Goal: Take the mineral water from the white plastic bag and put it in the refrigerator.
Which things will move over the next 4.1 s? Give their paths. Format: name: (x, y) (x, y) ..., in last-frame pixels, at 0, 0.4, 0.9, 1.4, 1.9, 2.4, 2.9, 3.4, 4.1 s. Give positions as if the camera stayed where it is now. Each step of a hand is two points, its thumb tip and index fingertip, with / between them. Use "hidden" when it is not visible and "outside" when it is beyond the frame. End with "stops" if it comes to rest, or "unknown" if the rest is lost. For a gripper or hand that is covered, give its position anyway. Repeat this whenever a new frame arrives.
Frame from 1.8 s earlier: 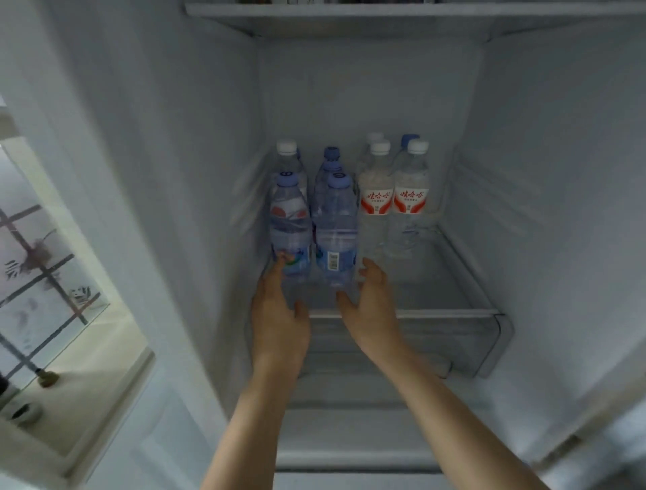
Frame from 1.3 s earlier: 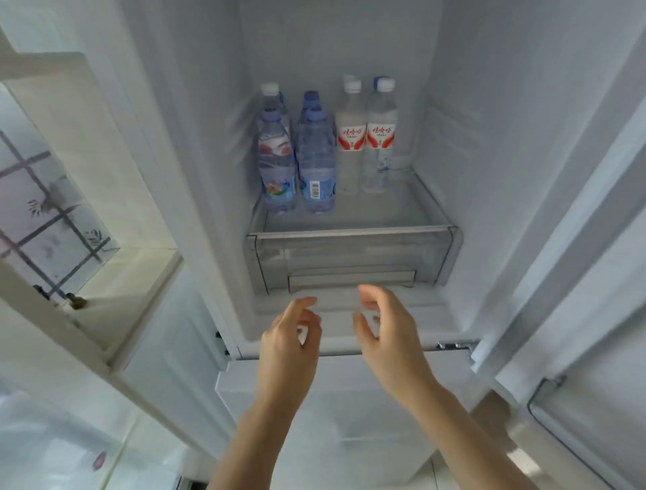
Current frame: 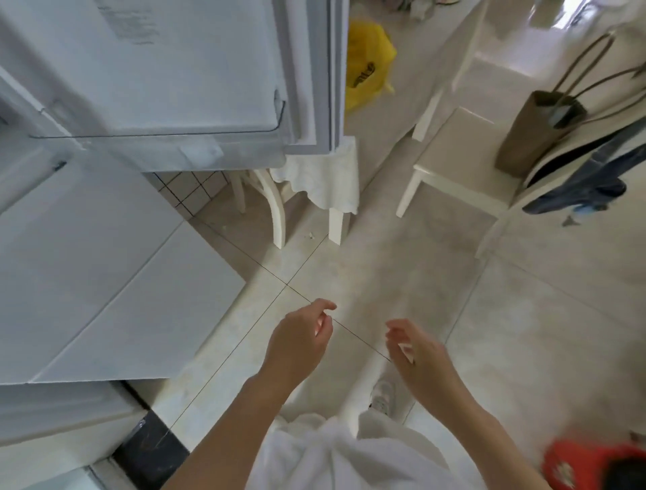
left hand: (328, 317)/(337, 308) (423, 252)/(427, 244) (409, 146)/(413, 142) (390, 84)/(389, 81) (375, 46)/(370, 44) (318, 13)/(312, 9) outside (284, 21)/(276, 26) (283, 50)/(279, 36)
right hand: (390, 343)/(384, 328) (478, 272)/(472, 261) (454, 146)/(449, 140) (427, 82)/(421, 79) (407, 34)/(401, 32) (349, 3)/(342, 4) outside (293, 4)/(283, 7) (289, 17)/(285, 17)

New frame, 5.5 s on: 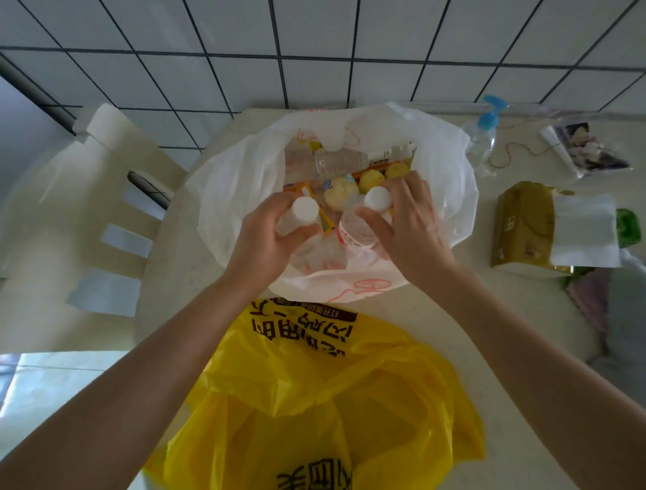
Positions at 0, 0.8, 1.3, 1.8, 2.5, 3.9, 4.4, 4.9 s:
clear water bottle with red and white label: (303, 234) (286, 235) (247, 236) outside hidden outside outside outside
clear water bottle with red and white label: (363, 224) (356, 231) (366, 218) outside hidden hidden hidden hidden
left hand: (319, 224)/(309, 201) (307, 258)/(280, 225) (288, 255)/(248, 229) outside outside outside outside outside
right hand: (360, 208)/(384, 195) (335, 262)/(365, 221) (336, 244)/(375, 187) outside/(257, 450) outside outside outside outside

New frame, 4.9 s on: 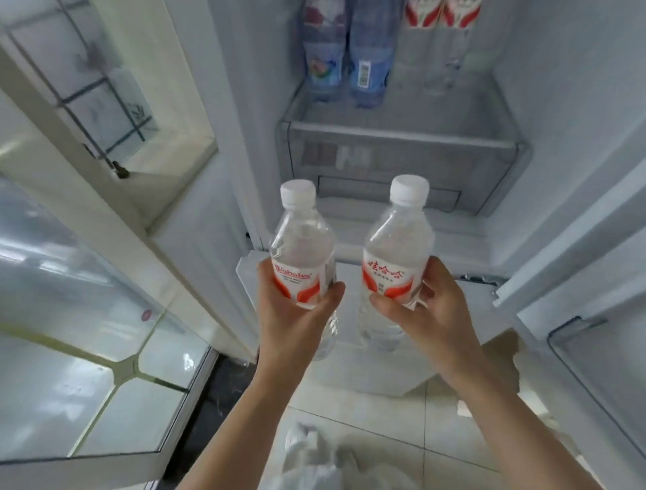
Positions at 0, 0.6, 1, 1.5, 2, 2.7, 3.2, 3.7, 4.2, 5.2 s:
clear water bottle with red and white label: (304, 271) (361, 104) (405, 65) (417, 69) (422, 65) (424, 48) (422, 45) (430, 41) (430, 41) hidden
clear water bottle with red and white label: (394, 266) (451, 92) (479, 51) (477, 53) (484, 53) (474, 43) (470, 43) (471, 42) (471, 42) hidden
left hand: (341, 290)/(302, 260) (382, 97)/(347, 56) (433, 48)/(393, 7) (444, 49)/(401, 10) (438, 80)/(399, 15) (422, 98)/(432, 1) (434, 108)/(433, 31) (403, 171)/(414, 139) (356, 383)/(372, 378) outside
right hand: (369, 301)/(394, 263) (401, 101)/(441, 76) (441, 51)/(478, 30) (454, 52)/(487, 21) (457, 62)/(501, 29) (438, 88)/(482, 35) (444, 89)/(474, 51) (452, 180)/(468, 158) (381, 425)/(396, 406) outside

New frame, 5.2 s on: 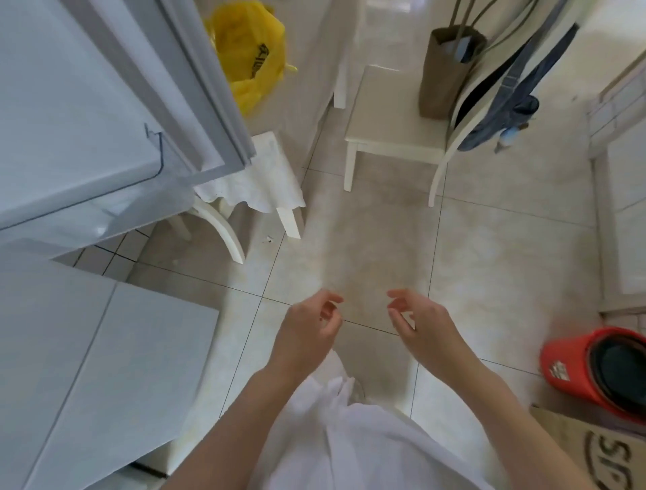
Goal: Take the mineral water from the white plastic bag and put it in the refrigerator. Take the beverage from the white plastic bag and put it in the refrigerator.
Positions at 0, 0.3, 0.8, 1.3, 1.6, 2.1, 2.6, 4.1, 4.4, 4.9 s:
white plastic bag: hidden (125, 7) (125, 7) (125, 7) (125, 7) (125, 7) (125, 7) (103, 1) outside outside
left hand: (336, 312)/(345, 304) (324, 227)/(332, 223) (333, 119)/(339, 117) (317, 61)/(319, 59) (289, 53)/(290, 50) (214, 24)/(213, 24) outside (68, 48)/(40, 30) (76, 39)/(50, 33) (73, 44)/(52, 30)
right hand: (391, 311)/(385, 295) (393, 222)/(387, 213) (368, 101)/(363, 100) (348, 33)/(342, 34) (310, 14)/(304, 16) outside/(245, 1) outside (93, 8)/(74, 6) (92, 7)/(81, 13) (103, 22)/(86, 24)

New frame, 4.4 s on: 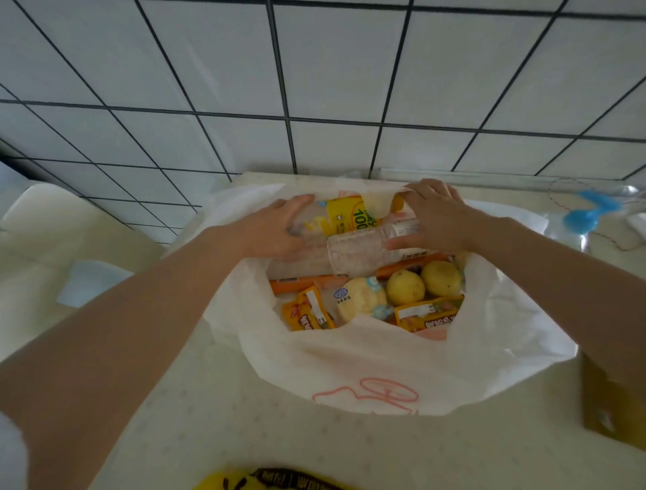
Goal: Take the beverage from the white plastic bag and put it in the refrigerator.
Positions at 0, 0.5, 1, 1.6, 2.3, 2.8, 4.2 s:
yellow-label beverage bottle with yellow cap: (343, 215) (344, 214) (336, 237) (332, 266) (336, 280) outside hidden
clear water bottle with white label: (371, 248) (370, 248) (369, 259) (386, 294) (396, 301) hidden hidden
white plastic bag: (382, 293) (382, 308) (382, 308) (382, 308) (382, 308) (382, 308) hidden
left hand: (311, 240)/(313, 192) (314, 227)/(330, 185) (328, 267)/(319, 214) (357, 290)/(315, 259) (360, 314)/(322, 287) unknown
right hand: (387, 247)/(395, 204) (384, 255)/(365, 231) (393, 274)/(372, 243) (376, 292)/(389, 286) (382, 298)/(401, 294) unknown

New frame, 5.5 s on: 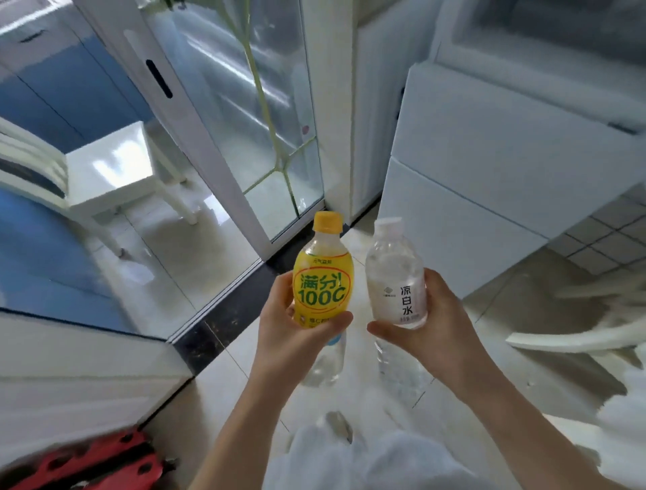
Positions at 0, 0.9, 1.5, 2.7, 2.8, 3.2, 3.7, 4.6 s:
yellow-label beverage bottle with yellow cap: (323, 298) outside outside outside outside outside outside hidden
clear water bottle with white label: (399, 306) outside outside outside outside outside outside hidden
left hand: (349, 324)/(320, 285) (484, 68)/(470, 38) outside outside outside outside outside (479, 294)/(488, 305)
right hand: (365, 329)/(397, 276) (500, 63)/(541, 33) outside outside outside outside outside (459, 334)/(480, 338)

